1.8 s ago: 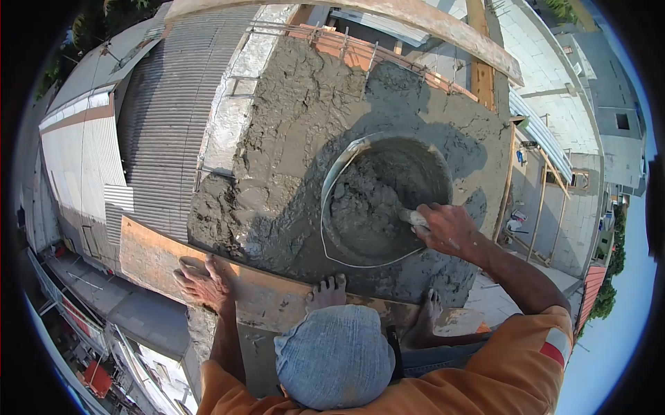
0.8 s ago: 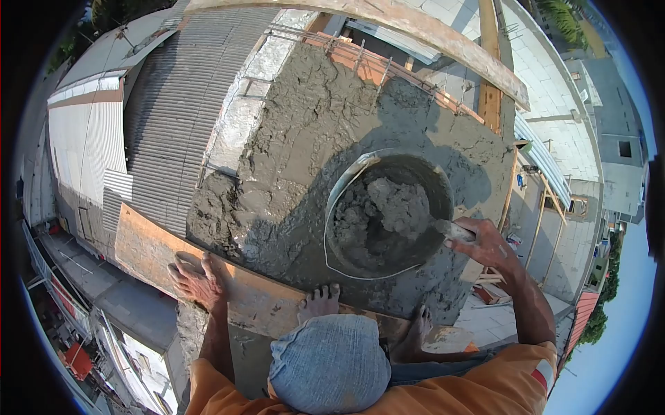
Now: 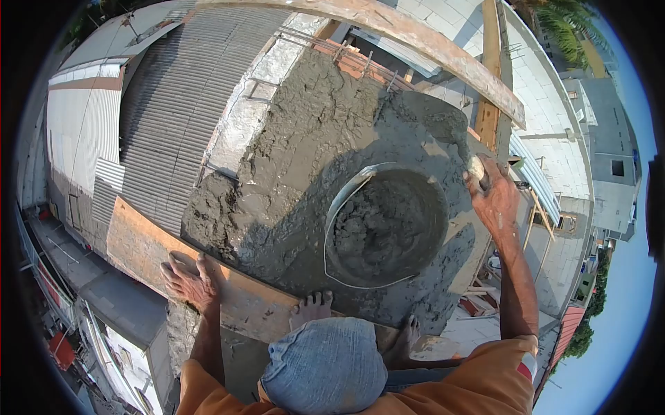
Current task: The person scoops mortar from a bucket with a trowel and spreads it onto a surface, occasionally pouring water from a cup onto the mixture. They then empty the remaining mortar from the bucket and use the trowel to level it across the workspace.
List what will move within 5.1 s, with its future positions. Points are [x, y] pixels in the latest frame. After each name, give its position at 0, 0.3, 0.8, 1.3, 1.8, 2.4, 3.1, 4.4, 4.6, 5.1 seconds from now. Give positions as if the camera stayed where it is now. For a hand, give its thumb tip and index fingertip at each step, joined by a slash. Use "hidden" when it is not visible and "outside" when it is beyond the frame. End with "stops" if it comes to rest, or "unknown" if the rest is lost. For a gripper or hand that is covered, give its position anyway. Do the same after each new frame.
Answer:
mortar trowel: [457, 143] [424, 202] [411, 239] [438, 209] [392, 231] [394, 239] [429, 199] [375, 63] [370, 76] [370, 69]
right hand: [472, 174]/[483, 151] [455, 225]/[454, 202] [447, 276]/[455, 248] [466, 249]/[471, 224] [410, 248]/[418, 239] [416, 258]/[421, 249] [462, 231]/[459, 216] [390, 81]/[392, 78] [376, 86]/[380, 80] [379, 84]/[381, 85]

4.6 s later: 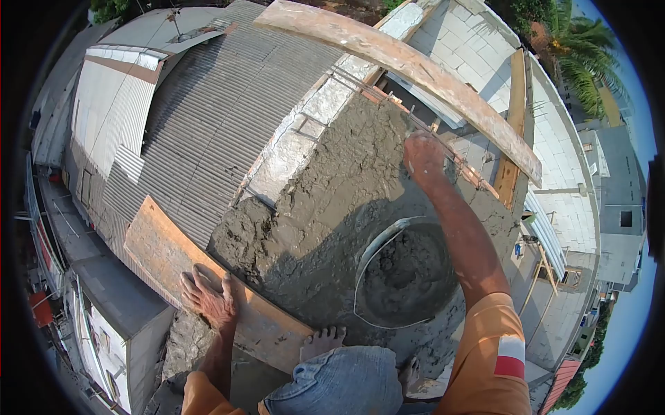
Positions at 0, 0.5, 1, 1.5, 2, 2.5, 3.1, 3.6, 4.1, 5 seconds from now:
mortar trowel: [414, 133] [417, 129] [423, 124] [423, 132] [466, 228] [423, 270] [417, 268] [427, 276] [425, 125] [368, 89]
right hand: [418, 143]/[422, 138] [424, 144]/[424, 144] [430, 149]/[433, 147] [436, 159]/[438, 156] [493, 267]/[502, 243] [445, 291]/[451, 281] [437, 290]/[445, 284] [453, 304]/[454, 292] [434, 150]/[442, 157] [364, 103]/[370, 106]

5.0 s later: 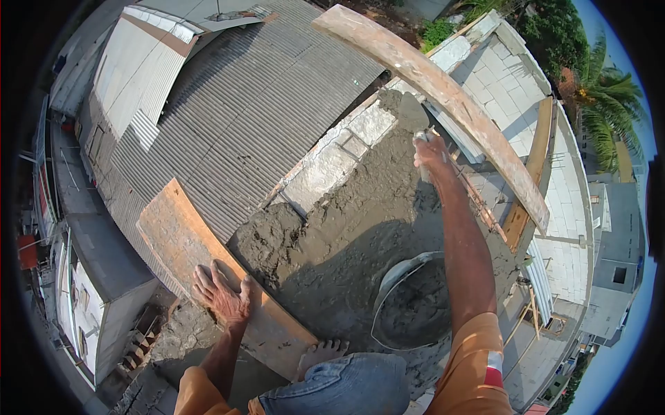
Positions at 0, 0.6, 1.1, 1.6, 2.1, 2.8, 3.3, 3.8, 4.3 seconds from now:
mortar trowel: [415, 119] [422, 146] [429, 152] [437, 179] [465, 302] [437, 314] stops
right hand: [413, 136]/[416, 139] [419, 154]/[427, 159] [422, 159]/[425, 160] [439, 191]/[441, 193] [495, 336]/[499, 312] outside/[495, 414] unknown

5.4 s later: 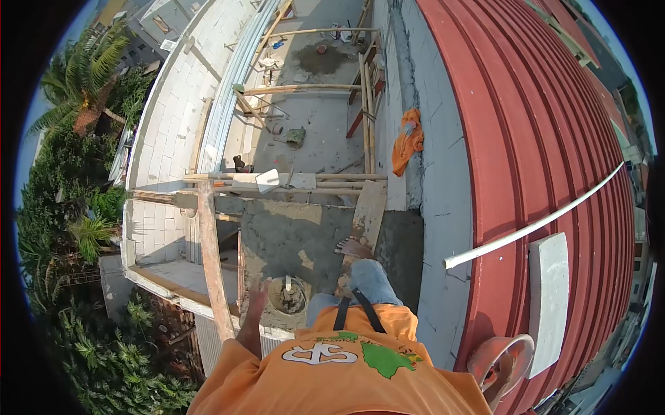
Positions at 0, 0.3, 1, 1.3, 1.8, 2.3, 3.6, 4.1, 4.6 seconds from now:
white plastic cup: hidden hidden [509, 203] [322, 181] [232, 297] [260, 338] [272, 340] [267, 340] [256, 338]
left hand: [268, 278]/[261, 274] [279, 279]/[273, 271] [283, 316]/[276, 312] [303, 322]/[295, 321] [326, 325]/[325, 331] [331, 333]/[333, 341] [331, 340]/[334, 345] stops
right hand: [515, 331]/[512, 340] [529, 319]/[527, 328] [498, 215]/[511, 216] [327, 201]/[338, 184] [245, 299]/[235, 295] [268, 337]/[261, 334] [277, 341]/[272, 338] [271, 342]/[267, 338] [257, 343]/[252, 335]

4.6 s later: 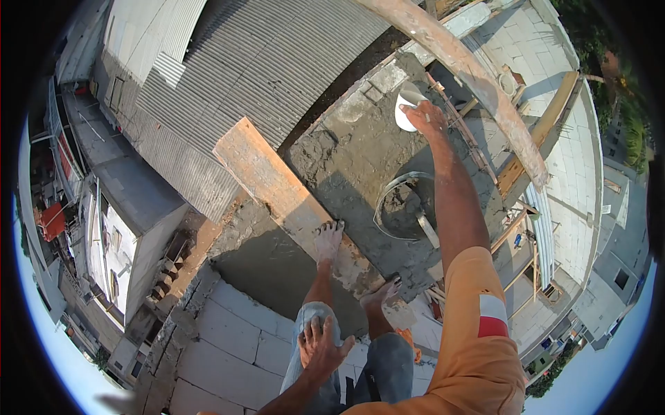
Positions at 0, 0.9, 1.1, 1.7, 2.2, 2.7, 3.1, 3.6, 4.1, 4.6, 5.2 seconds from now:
white plastic cup: [410, 110] [416, 110] [418, 106] [401, 178] [439, 260] [455, 297] [453, 336] [449, 300] [452, 336] outside outside
right hand: [401, 103]/[419, 103] [407, 105]/[423, 105] [407, 102]/[422, 107] [390, 187]/[406, 186] [427, 270]/[437, 268] [445, 303]/[452, 304] [444, 339]/[447, 343] [438, 307]/[449, 307] [443, 341]/[446, 344] outside outside

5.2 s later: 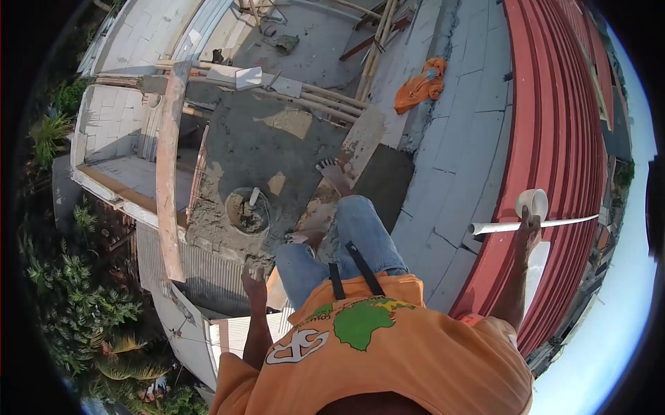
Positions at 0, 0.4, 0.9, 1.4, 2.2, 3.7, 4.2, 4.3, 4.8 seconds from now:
white plastic cup: [532, 205] [491, 163] [376, 154] [404, 203] [383, 247] [407, 221] [491, 147] [525, 153] [524, 189]
left hand: [261, 266]/[248, 262] [272, 272]/[259, 268] [290, 277]/[277, 274] [266, 296]/[254, 293] [264, 257]/[254, 248] [275, 264]/[264, 258] [269, 264]/[257, 256] stops
right hand: [526, 205]/[527, 218] [480, 172]/[489, 182] [377, 172]/[386, 163] [396, 207]/[406, 211] [389, 242]/[385, 251] [409, 209]/[408, 220] [490, 152]/[486, 163] [522, 157]/[516, 170] [529, 173]/[528, 182]

